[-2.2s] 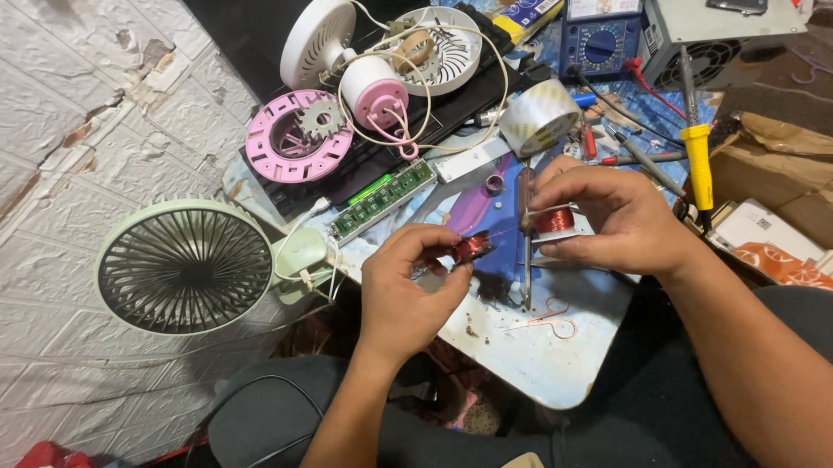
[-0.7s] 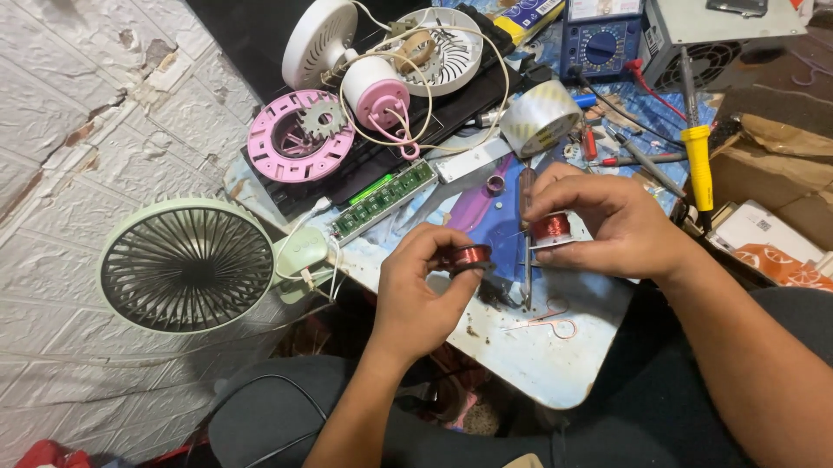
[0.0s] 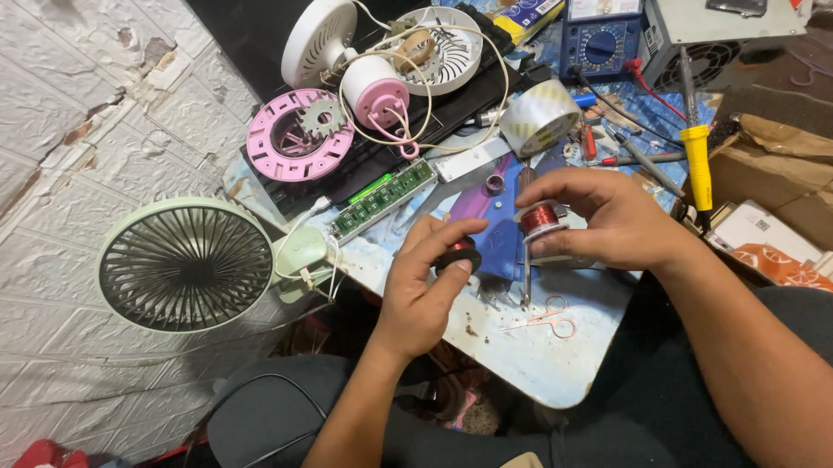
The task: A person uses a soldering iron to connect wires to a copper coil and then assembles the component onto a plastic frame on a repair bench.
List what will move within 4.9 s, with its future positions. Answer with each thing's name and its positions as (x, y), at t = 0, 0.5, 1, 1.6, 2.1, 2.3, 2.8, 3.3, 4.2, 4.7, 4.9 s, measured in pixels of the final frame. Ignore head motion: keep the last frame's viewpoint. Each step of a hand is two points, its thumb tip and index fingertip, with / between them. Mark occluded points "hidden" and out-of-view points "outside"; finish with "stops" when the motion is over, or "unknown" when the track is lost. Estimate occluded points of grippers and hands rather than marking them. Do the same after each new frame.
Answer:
black bobbin with copper coil: (458, 254) (441, 260) (440, 264) (439, 262) (441, 268) (425, 261) (416, 255) (388, 246) (413, 248) (413, 246) (423, 245)
white spool of copper wire: (540, 221) (525, 225) (516, 235) (503, 231) (496, 234) (476, 225) (463, 217) (424, 200) (464, 205) (487, 192) (489, 188)
screwdriver with amber handle: (526, 247) (526, 247) (526, 247) (526, 247) (526, 247) (526, 247) (522, 242) (501, 204) (496, 215) (511, 203) (511, 199)
left hand: (466, 256)/(480, 221) (473, 244)/(476, 242) (496, 254)/(465, 235) (502, 260)/(463, 211) (498, 266)/(473, 227) (478, 255)/(453, 222) (467, 245)/(442, 216) (437, 227)/(409, 206) (463, 234)/(428, 210) (434, 229)/(429, 211) (416, 234)/(433, 216)
right hand: (531, 249)/(518, 201) (517, 247)/(507, 208) (510, 255)/(504, 219) (502, 246)/(511, 205) (509, 258)/(509, 207) (540, 210)/(523, 204) (530, 217)/(514, 210) (540, 196)/(523, 174) (507, 231)/(501, 202) (512, 216)/(510, 189) (512, 213)/(511, 184)

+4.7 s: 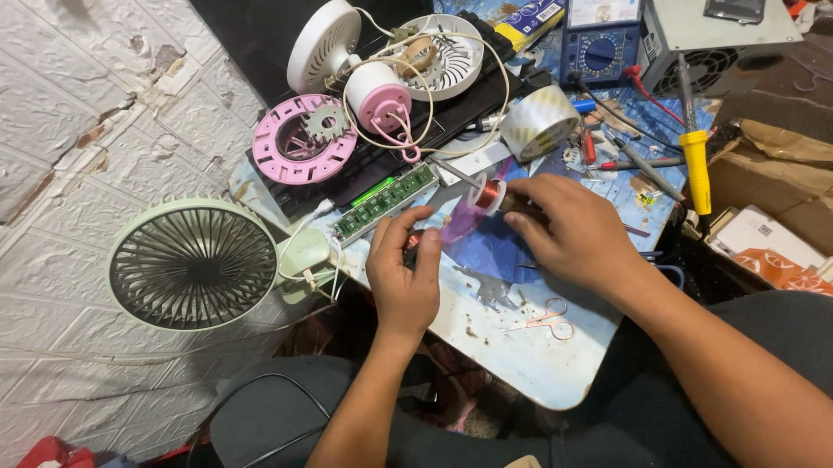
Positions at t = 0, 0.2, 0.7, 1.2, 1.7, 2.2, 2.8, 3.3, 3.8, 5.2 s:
black bobbin with copper coil: (414, 246) (423, 245) (422, 244) (423, 244) (427, 241) (428, 243) (428, 239) (421, 245) (421, 253) (426, 261)
white spool of copper wire: (487, 194) (489, 190) (477, 187) (482, 186) (472, 184) (486, 181) (503, 164) (507, 161) (503, 163) (468, 200)
screwdriver with amber handle: (506, 202) (507, 198) (496, 191) (497, 191) (494, 191) (503, 185) (521, 173) (523, 171) (520, 174) (488, 204)
left hand: (434, 229)/(430, 211) (416, 234)/(433, 217) (414, 239)/(431, 223) (415, 238)/(431, 222) (420, 239)/(432, 219) (427, 245)/(435, 220) (431, 244)/(435, 219) (415, 250)/(431, 218) (417, 254)/(442, 227) (424, 254)/(403, 192)
right hand: (511, 217)/(510, 191) (511, 215)/(510, 186) (501, 206)/(498, 179) (506, 203)/(505, 176) (506, 204)/(505, 178) (517, 198)/(515, 171) (530, 191)/(528, 163) (529, 189)/(531, 161) (527, 189)/(529, 162) (500, 217)/(491, 192)

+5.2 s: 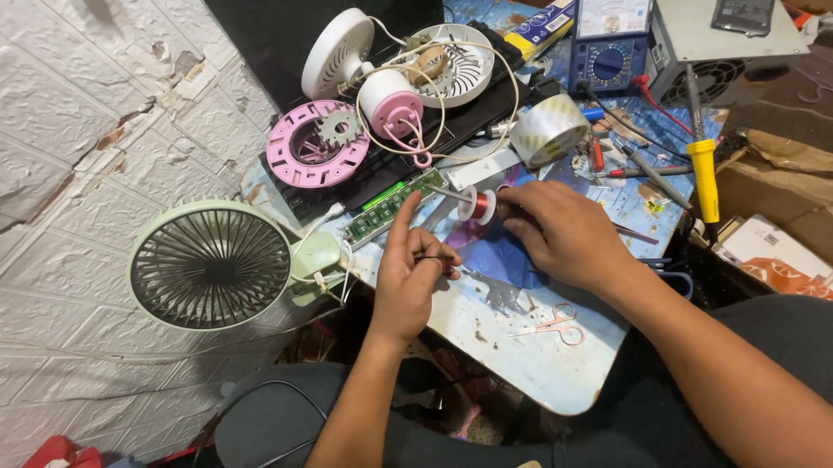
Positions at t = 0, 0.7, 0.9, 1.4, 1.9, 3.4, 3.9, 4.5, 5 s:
black bobbin with copper coil: (436, 265) (392, 246) (374, 235) (364, 221) (369, 252) hidden hidden hidden hidden
white spool of copper wire: (478, 205) (472, 211) (464, 209) (467, 205) (469, 205) (481, 212) (484, 211) (495, 203) (522, 188)
screwdriver with amber handle: (498, 209) (494, 213) (487, 213) (490, 209) (491, 210) (499, 215) (501, 214) (514, 205) (539, 191)
pink round plastic frame with gear: (318, 144) (318, 144) (318, 144) (318, 148) (325, 172) (370, 225) (423, 231) (444, 222) (448, 217)
left hand: (434, 259)/(414, 197) (384, 245)/(351, 192) (364, 233)/(322, 183) (354, 216)/(326, 181) (360, 248)/(327, 207) (387, 317)/(393, 277) (398, 312)/(404, 274) (414, 313)/(421, 267) (404, 298)/(407, 252)
right hand: (509, 223)/(500, 198) (502, 223)/(495, 202) (497, 224)/(488, 202) (499, 221)/(491, 198) (500, 220)/(491, 199) (510, 228)/(498, 204) (510, 226)/(500, 204) (524, 218)/(513, 196) (552, 203)/(541, 180)

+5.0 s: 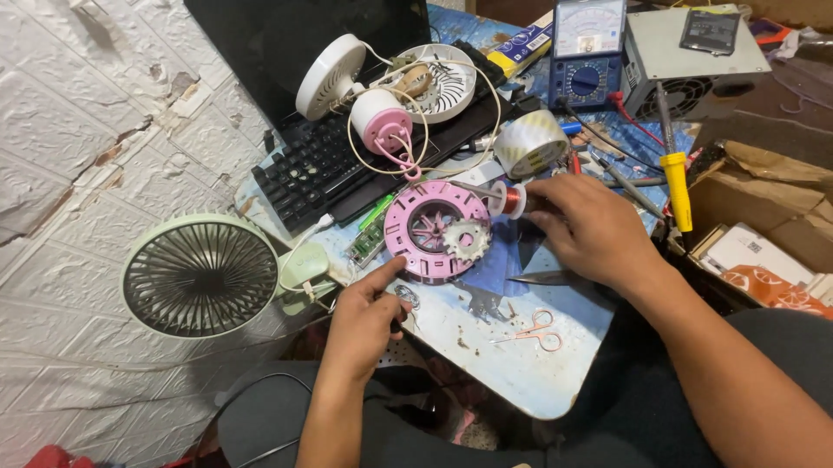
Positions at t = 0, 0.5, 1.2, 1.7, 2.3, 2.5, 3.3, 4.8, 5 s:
white spool of copper wire: (508, 200) (542, 203) (564, 200) (552, 210) (534, 215) (532, 219) (507, 213) (499, 204) (499, 204)
screwdriver with amber handle: (525, 203) (558, 203) (583, 198) (570, 206) (549, 212) (543, 215) (529, 202) (519, 191) (519, 191)
blue-handled soldering iron: (570, 129) (570, 129) (570, 129) (570, 129) (570, 129) (570, 129) (570, 129) (536, 136) (536, 135)
left hand: (394, 308)/(398, 263) (452, 322)/(486, 297) (468, 297)/(496, 261) (454, 297)/(488, 264) (464, 295)/(490, 255) (467, 277)/(498, 257) (451, 261)/(484, 236) (447, 253)/(476, 226) (448, 254)/(479, 226)
right hand: (537, 215)/(526, 192) (575, 214)/(563, 187) (601, 209)/(584, 182) (585, 214)/(573, 192) (561, 214)/(551, 194) (560, 209)/(544, 194) (564, 189)/(554, 171) (574, 134)/(567, 125) (555, 167)/(550, 148)

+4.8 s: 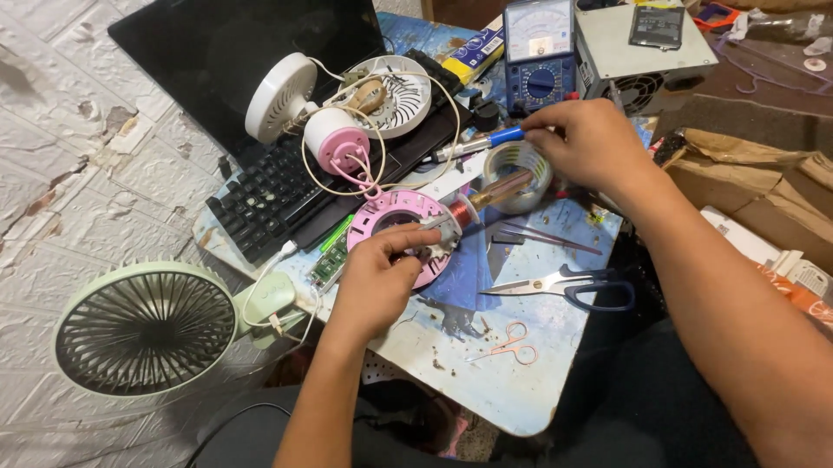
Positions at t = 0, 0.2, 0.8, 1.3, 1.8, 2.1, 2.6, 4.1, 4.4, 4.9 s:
black bobbin with copper coil: hidden hidden hidden (397, 263) (409, 284) hidden hidden hidden hidden hidden
white spool of copper wire: (459, 214) (459, 214) (471, 203) stops
pink round plastic frame with gear: (400, 235) (399, 236) (398, 236) (399, 237) (403, 240) (403, 240) (403, 240) (402, 242) (392, 248) (391, 250)
left hand: (412, 269)/(439, 237) (413, 269)/(443, 238) (418, 265)/(449, 235) (406, 277)/(439, 247) (425, 290)/(457, 265) (442, 313)/(474, 279) (443, 318)/(470, 292) (460, 315)/(461, 262) (459, 317)/(450, 265) (454, 325)/(463, 268)
right hand: (531, 135)/(525, 127) (513, 172)/(507, 152) (513, 189)/(507, 169) (516, 197)/(514, 177) (515, 186)/(508, 172) (511, 189)/(502, 171) (513, 194)/(499, 174) (510, 182)/(496, 169) (506, 185)/(495, 165) (504, 185)/(494, 169)

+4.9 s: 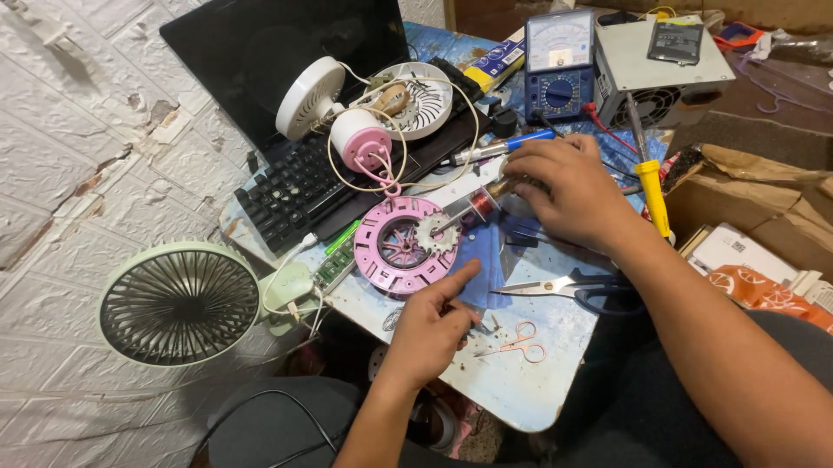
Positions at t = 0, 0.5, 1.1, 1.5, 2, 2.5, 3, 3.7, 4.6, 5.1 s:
black bobbin with copper coil: hidden (476, 325) (488, 323) (477, 326) (476, 320) (490, 319) (509, 323) (506, 315) (524, 348) (521, 348)
left hand: (462, 320)/(473, 267) (469, 313)/(493, 266) (484, 320)/(477, 279) (478, 322)/(470, 287) (470, 318)/(467, 283) (475, 324)/(477, 281) (501, 350)/(517, 290) (504, 339)/(503, 279) (519, 366)/(526, 317) (517, 363)/(525, 320)
right hand: (517, 189)/(507, 172) (537, 178)/(526, 154) (505, 336)/(514, 319) (501, 332)/(497, 292) (498, 334)/(483, 298) (501, 339)/(503, 309) (527, 317)/(515, 295) (528, 298)/(514, 288) (538, 274)/(528, 279) (536, 274)/(526, 279)

